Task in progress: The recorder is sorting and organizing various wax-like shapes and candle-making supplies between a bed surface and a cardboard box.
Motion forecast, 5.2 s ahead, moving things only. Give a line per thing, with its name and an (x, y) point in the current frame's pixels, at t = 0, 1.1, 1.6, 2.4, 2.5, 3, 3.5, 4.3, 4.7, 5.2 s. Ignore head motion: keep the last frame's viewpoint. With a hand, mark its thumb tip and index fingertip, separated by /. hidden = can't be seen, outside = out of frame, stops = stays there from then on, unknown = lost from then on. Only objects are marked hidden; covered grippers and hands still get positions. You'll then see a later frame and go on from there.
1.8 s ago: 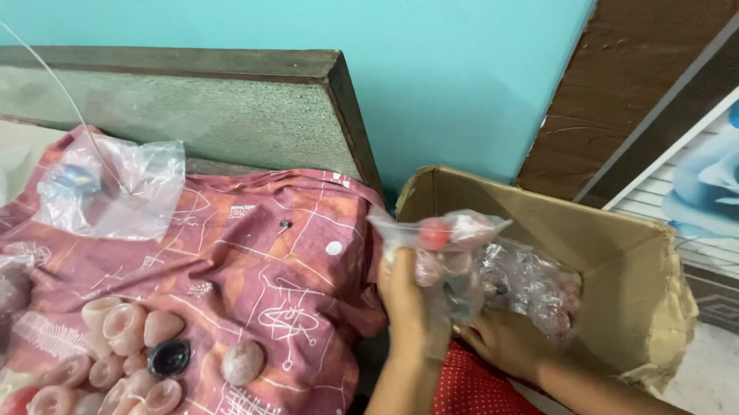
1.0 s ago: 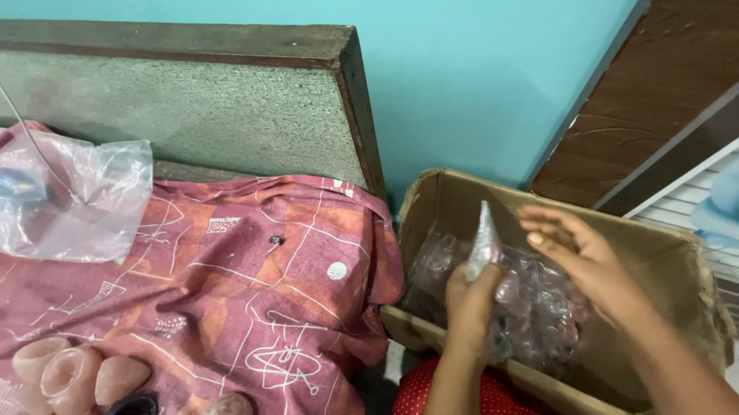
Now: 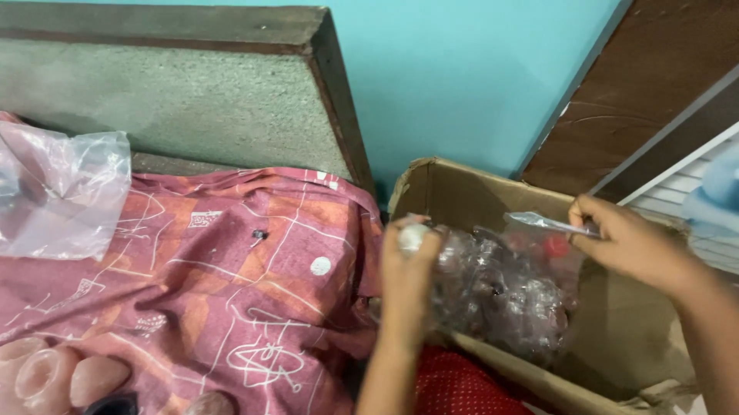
clear bag of red and pink wax shapes: (547, 244) (510, 283) (502, 281) (478, 299) (475, 298) (475, 298) hidden hidden hidden hidden
clear bag of blue-grey and pale wax shapes: (439, 290) (425, 232) (425, 240) (407, 243) (411, 244) (412, 246) (432, 257) (448, 236) (480, 255) (493, 206)
clear bag of small white and pink wax shapes: (418, 240) (389, 231) (404, 231) (401, 231) (403, 233) (405, 232) (415, 235) (410, 237) (414, 241) (448, 251)
left hand: (436, 232)/(422, 217) (389, 217)/(391, 210) (409, 217)/(408, 211) (403, 215)/(401, 207) (406, 215)/(404, 208) (406, 219)/(409, 213) (401, 216)/(427, 214) (383, 219)/(415, 217) (390, 219)/(417, 215) (427, 221)/(449, 219)
right hand: (575, 242)/(581, 236) (515, 283)/(507, 275) (502, 274)/(500, 276) (441, 295)/(433, 281) (425, 300)/(416, 286) (430, 251)/(419, 247) (456, 264)/(460, 229) (504, 220)/(494, 198) (517, 226)/(507, 200) (523, 222)/(503, 208)

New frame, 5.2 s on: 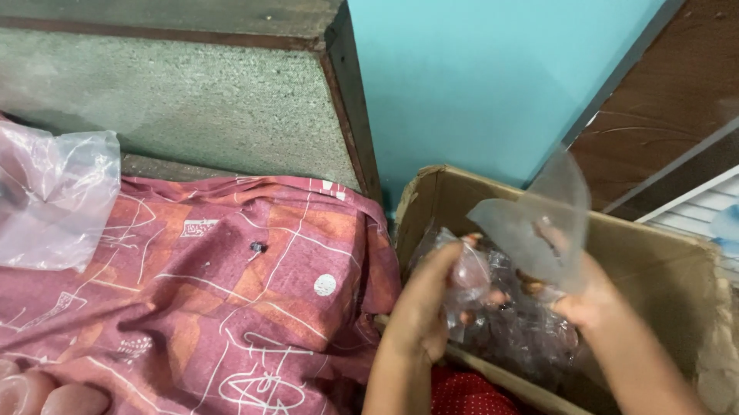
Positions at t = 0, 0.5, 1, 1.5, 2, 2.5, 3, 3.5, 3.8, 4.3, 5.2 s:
clear bag of blue-grey and pale wax shapes: (540, 236) (529, 243) (504, 248) (492, 278) (525, 294) (526, 292) (488, 284) (462, 315) hidden hidden hidden
clear bag of small white and pink wax shapes: (468, 274) (505, 296) (508, 302) (538, 358) (423, 278) (420, 277) (417, 278) (420, 271) (432, 262) (454, 253) (500, 247)
left hand: (446, 241)/(469, 239) (511, 278)/(511, 265) (517, 288)/(497, 262) (555, 354)/(527, 319) (439, 265)/(423, 235) (433, 263)/(415, 235) (428, 262)/(413, 235) (428, 258)/(424, 232) (439, 244)/(433, 231) (458, 257)/(442, 230) (474, 238)/(463, 246)
right hand: (549, 244)/(527, 228) (511, 282)/(490, 276) (548, 234)/(499, 250) (512, 280)/(501, 265) (558, 294)/(546, 278) (534, 257)/(526, 251) (492, 236)/(491, 234) (443, 221)/(427, 237) (449, 227)/(431, 235) (490, 222)/(462, 239) (527, 259)/(512, 224)

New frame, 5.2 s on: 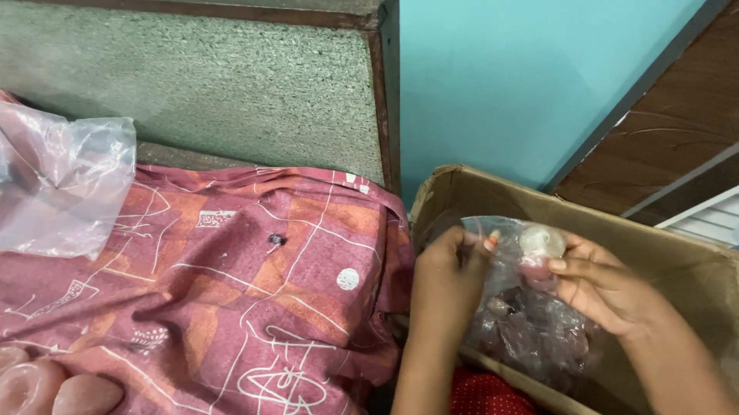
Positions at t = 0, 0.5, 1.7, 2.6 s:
clear bag of small white and pink wax shapes: (522, 254) (539, 253) (469, 255) hidden
left hand: (499, 243)/(486, 251) (451, 238)/(442, 234) (439, 239)/(435, 235) (434, 241)/(433, 239)
right hand: (548, 266)/(530, 230) (565, 253)/(554, 244) (479, 254)/(472, 241) (439, 260)/(431, 253)

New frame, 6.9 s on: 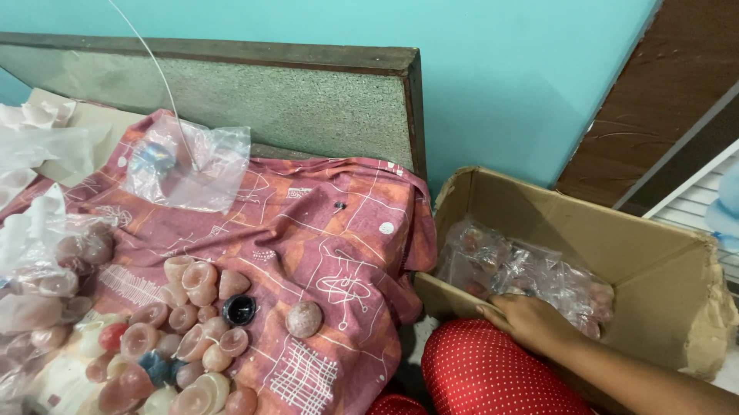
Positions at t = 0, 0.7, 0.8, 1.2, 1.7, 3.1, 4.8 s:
clear bag of blue and cream wax shapes: hidden (354, 272) (398, 278) (460, 272) (519, 268) (526, 300) (492, 307)
clear bag of large pink and white wax shapes: hidden (180, 193) (263, 188) (372, 186) (332, 179) (284, 194) (267, 217)
clear bag of orange, purple and pink wax shapes: hidden hidden hidden (335, 179) (298, 176) (305, 163) (279, 171)
clear bag of cream, lilac and red wax shapes: hidden (312, 173) (374, 187) (446, 194) (408, 188) (366, 207) (326, 220)
left hand: (25, 359)/(34, 341) (261, 217)/(254, 212) (307, 209)/(301, 204) (403, 190)/(368, 184) (364, 192)/(354, 185) (355, 223)/(321, 200) (296, 232)/(300, 223)
right hand: (483, 312)/(494, 316) (480, 307)/(490, 314) (494, 295)/(489, 294) (475, 266)/(470, 244) (534, 256)/(524, 240) (530, 273)/(532, 275) (465, 289)/(467, 289)

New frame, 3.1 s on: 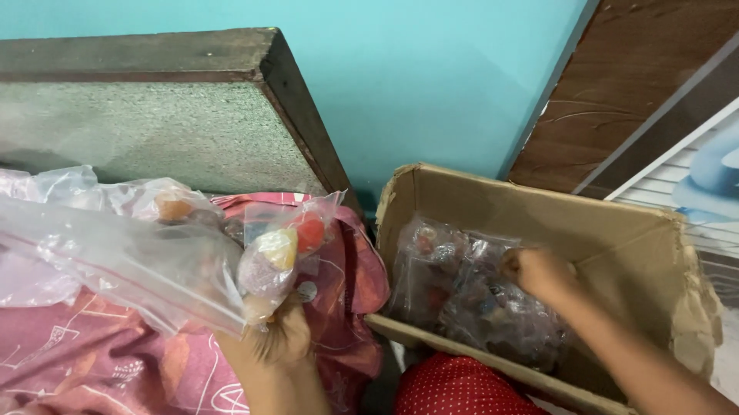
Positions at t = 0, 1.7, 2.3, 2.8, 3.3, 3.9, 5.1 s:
clear bag of blue and cream wax shapes: (502, 300) (466, 311) (469, 323) hidden hidden hidden hidden
clear bag of large pink and white wax shapes: (139, 265) (124, 301) (129, 313) (356, 255) (437, 262) (500, 281) (538, 262)
clear bag of orange, purple and pink wax shapes: (167, 207) (140, 219) (161, 209) (381, 195) (475, 220) (476, 220) (451, 221)
clear bag of cream, lilac and red wax shapes: (283, 251) (235, 270) (287, 290) (464, 324) (490, 356) hidden (485, 329)
left hand: (267, 282)/(213, 254) (186, 304)/(194, 285) (283, 380)/(260, 339) (396, 325)/(377, 269) (443, 298)/(448, 241) (494, 310)/(479, 246) (461, 276)/(443, 225)
right hand: (503, 269)/(505, 269) (434, 295)/(436, 293) (461, 335)/(452, 329) (460, 266)/(453, 256) (538, 278)/(528, 237) (577, 242)/(548, 201) (579, 245)/(544, 249)

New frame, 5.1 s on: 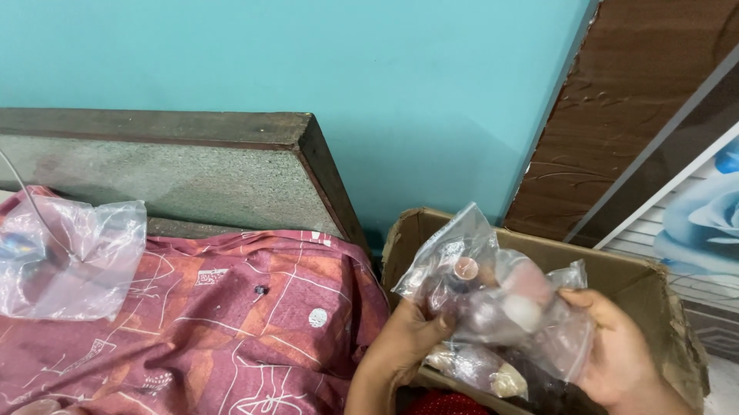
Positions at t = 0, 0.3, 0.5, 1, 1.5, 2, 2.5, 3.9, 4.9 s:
clear bag of large pink and white wax shapes: (533, 309) (545, 304) (560, 290) (516, 324) (495, 331) (479, 338) hidden hidden hidden
clear bag of orange, purple and pink wax shapes: (453, 267) (451, 267) (422, 254) (348, 244) (330, 247) (329, 246) (382, 245) (514, 243) (550, 271)
clear bag of cream, lilac and red wax shapes: (483, 369) (485, 356) (457, 350) (396, 338) (377, 343) (378, 342) (417, 339) (491, 351) (466, 357)
left hand: (461, 318)/(446, 270) (455, 295)/(453, 264) (424, 292)/(411, 253) (349, 285)/(345, 254) (328, 293)/(344, 285) (326, 284)/(345, 263) (369, 281)/(379, 260) (478, 311)/(464, 245) (444, 308)/(437, 243)
right hand: (571, 295)/(540, 296) (581, 281)/(552, 281) (592, 270)/(571, 266) (528, 326)/(534, 322) (485, 302)/(483, 296) (459, 304)/(452, 296) (460, 250)/(436, 248) (546, 230)/(522, 234) (548, 277)/(547, 249)

